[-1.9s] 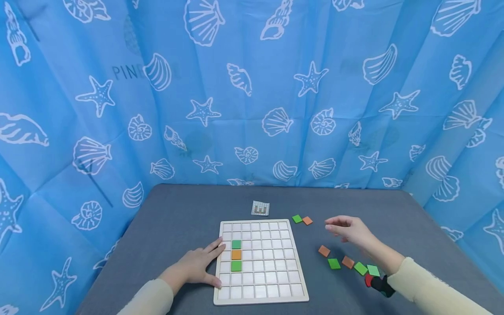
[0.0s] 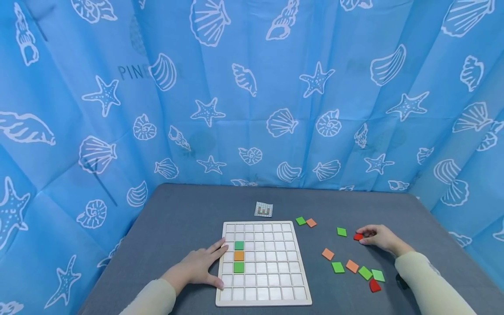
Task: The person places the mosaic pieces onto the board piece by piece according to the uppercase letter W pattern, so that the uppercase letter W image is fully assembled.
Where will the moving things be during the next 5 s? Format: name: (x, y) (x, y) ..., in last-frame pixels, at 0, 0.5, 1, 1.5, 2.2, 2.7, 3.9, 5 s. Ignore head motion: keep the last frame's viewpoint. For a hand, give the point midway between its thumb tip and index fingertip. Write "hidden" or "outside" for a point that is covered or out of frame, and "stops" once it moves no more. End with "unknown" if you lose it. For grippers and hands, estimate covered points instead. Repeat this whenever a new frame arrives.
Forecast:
red quarter-circle tile: (358, 236) (362, 236) (352, 237) (334, 240) (299, 250) (279, 256) (255, 271) (239, 280)
right hand: (364, 237) (369, 238) (358, 234) (337, 237) (303, 247) (285, 255) (260, 269) (244, 275)

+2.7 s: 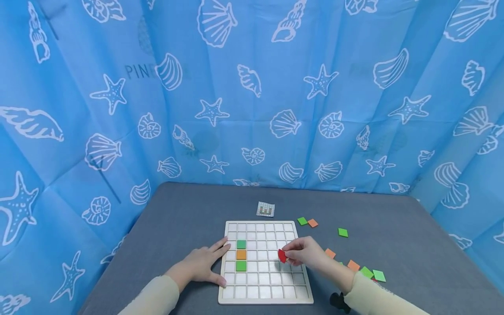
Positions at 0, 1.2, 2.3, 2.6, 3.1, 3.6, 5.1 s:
red quarter-circle tile: (282, 255) (257, 270) (242, 278) stops
right hand: (288, 254) (262, 268) (247, 274) (247, 273) (249, 272) (254, 269) (310, 219)

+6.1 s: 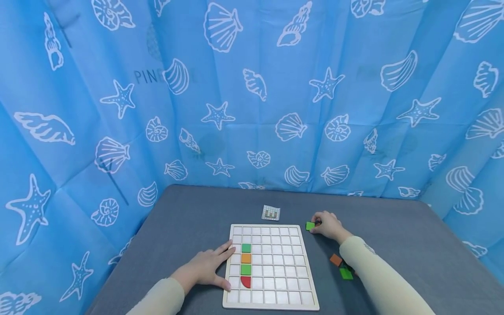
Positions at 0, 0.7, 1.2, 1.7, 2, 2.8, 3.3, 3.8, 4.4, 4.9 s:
green square tile: (310, 226) (313, 222) (303, 230) (293, 243) (287, 251) (275, 261) (269, 270) (260, 280) stops
right hand: (317, 229) (320, 223) (310, 230) (299, 243) (293, 249) (282, 259) (275, 269) (266, 277) (262, 279) (266, 277)

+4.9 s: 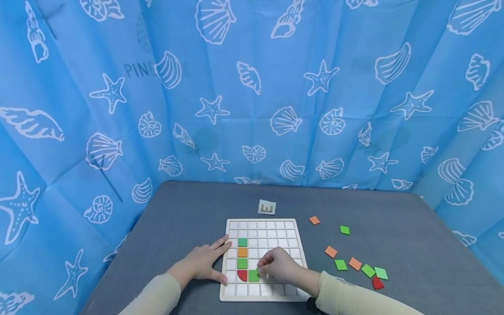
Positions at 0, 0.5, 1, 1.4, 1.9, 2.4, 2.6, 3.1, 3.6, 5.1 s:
orange square tile: (331, 251) (331, 251) (331, 251) (331, 251) (331, 252) (331, 252) (331, 250) (331, 248) (323, 239) (274, 250)
right hand: (262, 271) (287, 252) (314, 239) (330, 244) (334, 251) (335, 252) (335, 251) (337, 249) (327, 239) (280, 247)

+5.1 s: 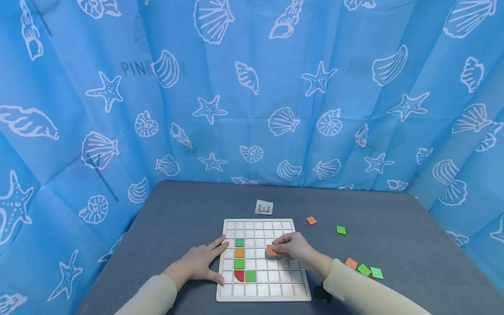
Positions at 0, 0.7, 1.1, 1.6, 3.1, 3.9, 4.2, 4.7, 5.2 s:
orange square tile: (272, 250) (262, 252) stops
right hand: (277, 247) (266, 248) (267, 248) (276, 244) (316, 224) (342, 219) (347, 225) (348, 229) (348, 231)

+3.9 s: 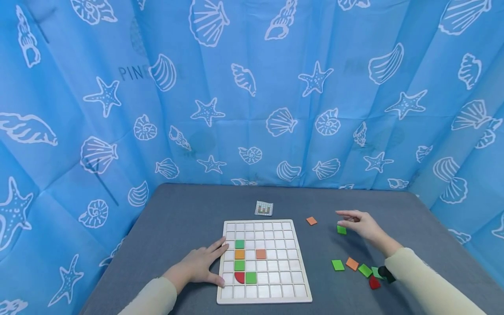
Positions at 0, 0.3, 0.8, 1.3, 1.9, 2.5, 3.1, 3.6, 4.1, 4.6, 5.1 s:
green square tile: (341, 230) (341, 230) (341, 230) (341, 229) (346, 232) (334, 227) (316, 233) (298, 243) (283, 251) (272, 257) (264, 262)
right hand: (342, 218) (347, 225) (348, 229) (348, 230) (353, 233) (340, 227) (323, 232) (305, 241) (290, 250) (279, 256) (271, 260)

